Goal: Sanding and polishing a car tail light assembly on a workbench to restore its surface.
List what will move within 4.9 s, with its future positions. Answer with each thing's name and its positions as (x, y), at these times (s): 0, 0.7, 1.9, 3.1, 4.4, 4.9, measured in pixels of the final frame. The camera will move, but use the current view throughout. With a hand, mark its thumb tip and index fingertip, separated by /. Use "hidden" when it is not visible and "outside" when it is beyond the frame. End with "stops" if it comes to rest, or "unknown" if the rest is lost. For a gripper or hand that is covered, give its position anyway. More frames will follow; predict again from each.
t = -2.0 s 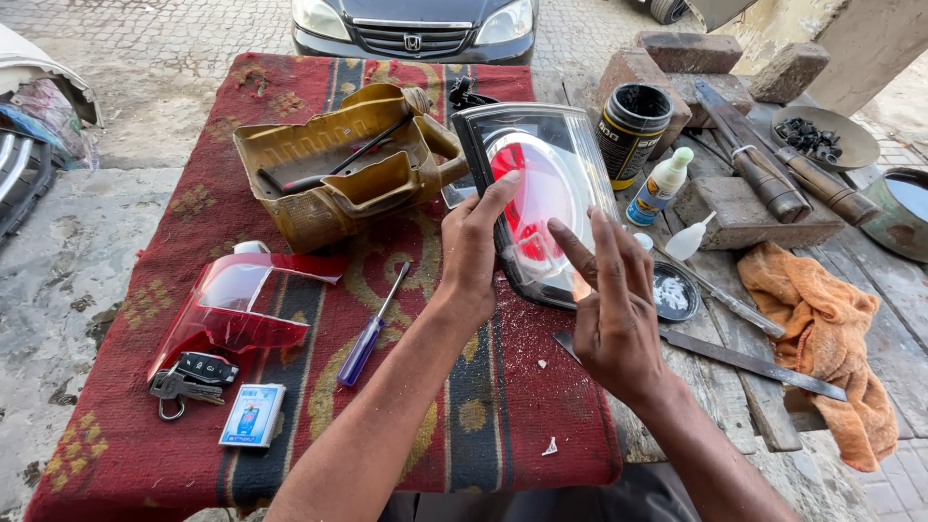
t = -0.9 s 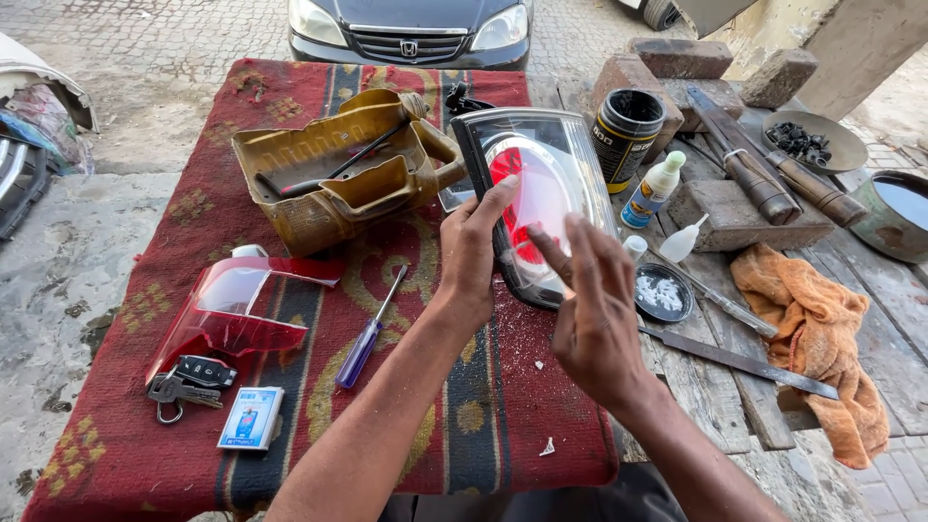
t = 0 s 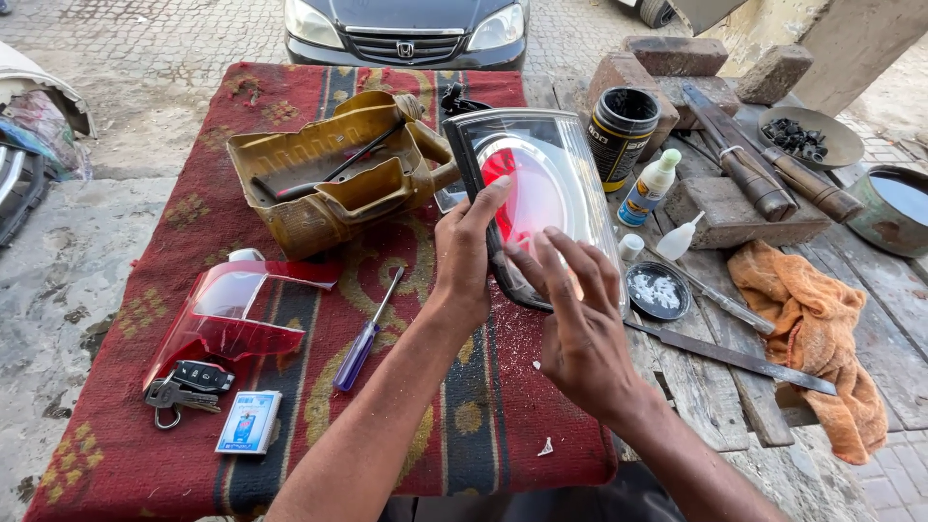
right hand: (565, 307)/(537, 239) (485, 339)/(532, 250) (509, 334)/(549, 245) (589, 300)/(600, 299) (572, 369)/(566, 350) (574, 363)/(570, 356)

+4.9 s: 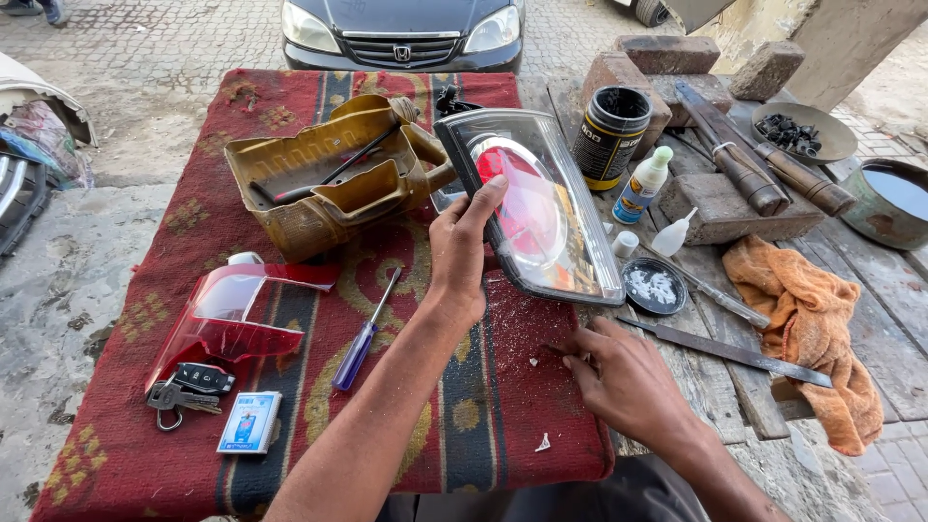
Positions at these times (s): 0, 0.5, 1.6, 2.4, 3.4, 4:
clear and red tail light assembly: (529, 203) (527, 199) (510, 201) (513, 202) (517, 202) (532, 200)
flat metal scraper blade: (566, 351) (561, 240) (533, 254) (539, 255) (533, 257) hidden
left hand: (499, 185)/(501, 204) (515, 182)/(511, 200) (505, 162)/(495, 195) (511, 170)/(501, 202) stops
right hand: (569, 360)/(566, 352) (562, 240)/(556, 234) (525, 250)/(516, 246) (547, 254)/(536, 251) (530, 248)/(523, 242) (538, 250)/(521, 250)

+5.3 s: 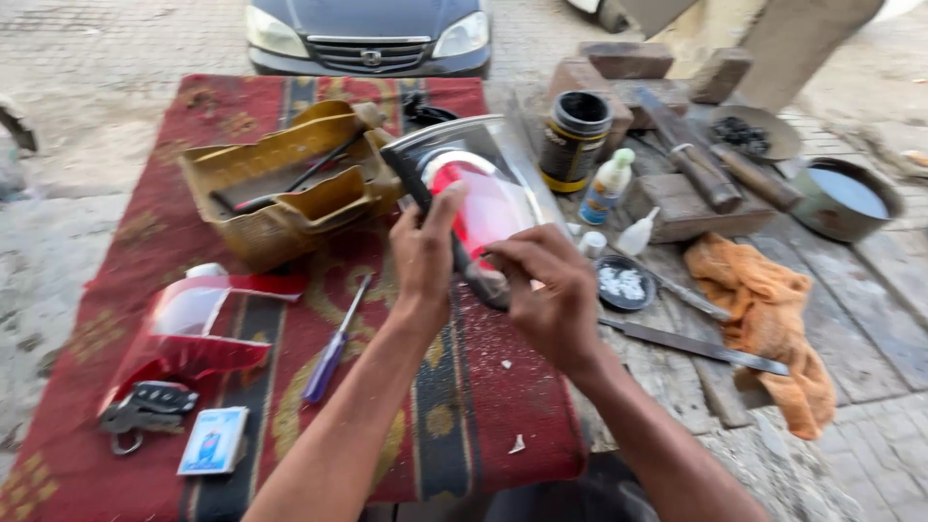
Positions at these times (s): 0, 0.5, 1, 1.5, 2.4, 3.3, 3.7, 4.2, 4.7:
left hand: (465, 183)/(458, 213) (441, 191)/(440, 218) (469, 176)/(462, 209) (470, 179)/(459, 216) (467, 177)/(462, 213) (459, 177)/(455, 210) (469, 175)/(464, 213) stops
right hand: (493, 252)/(485, 251) (500, 252)/(496, 236) (504, 273)/(496, 246) (513, 273)/(495, 253) (508, 267)/(494, 238) (506, 267)/(484, 240) (507, 268)/(484, 244) (503, 268)/(483, 240) (493, 275)/(486, 244)

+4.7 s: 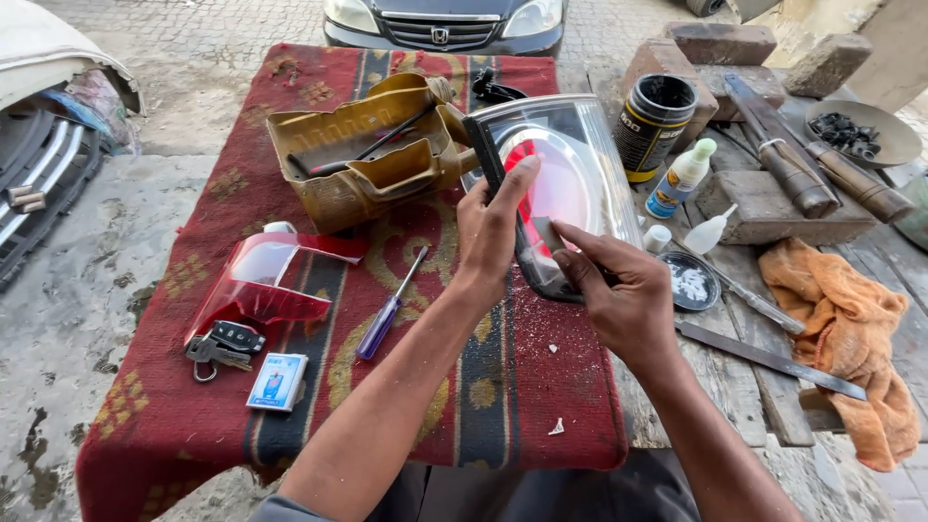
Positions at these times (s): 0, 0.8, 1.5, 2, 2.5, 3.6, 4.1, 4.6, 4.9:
clear and red tail light assembly: (551, 193) (554, 189) (559, 192) (560, 194) (560, 197) (557, 196) (545, 182) (536, 173) (541, 175)
flat metal scraper blade: (554, 241) (554, 241) (559, 245) (554, 241) (548, 242) (547, 252) (572, 242) (589, 295) (589, 302)
left hand: (540, 150)/(532, 189) (540, 150)/(529, 188) (540, 142)/(532, 192) (507, 136)/(538, 194) (500, 145)/(539, 193) (498, 151)/(523, 201) (491, 148)/(510, 197) (501, 145)/(513, 170) (500, 151)/(511, 172)
right hand: (554, 252)/(551, 220) (566, 252)/(550, 224) (570, 252)/(558, 225) (557, 252)/(552, 217) (564, 254)/(551, 227) (562, 259)/(552, 234) (584, 248)/(579, 235) (600, 221)/(591, 211) (592, 294)/(598, 287)

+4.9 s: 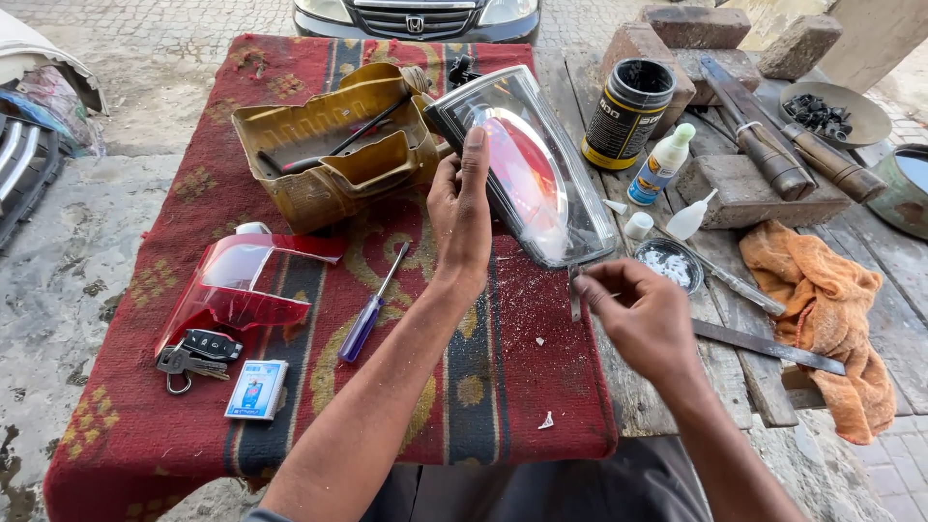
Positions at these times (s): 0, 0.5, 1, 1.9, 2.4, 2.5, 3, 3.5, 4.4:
flat metal scraper blade: (576, 293) (584, 230) (561, 217) (555, 218) (552, 224) (548, 225) (553, 225) stops
left hand: (479, 142)/(491, 163) (492, 149)/(488, 164) (503, 150)/(489, 160) (523, 159)/(495, 163) stops
right hand: (578, 285)/(584, 278) (590, 235)/(582, 225) (551, 209)/(545, 200) (561, 209)/(552, 209) (559, 214)/(545, 217) (554, 221)/(541, 225) (553, 219)/(546, 220) (554, 220)/(542, 221) (559, 226)/(545, 227)

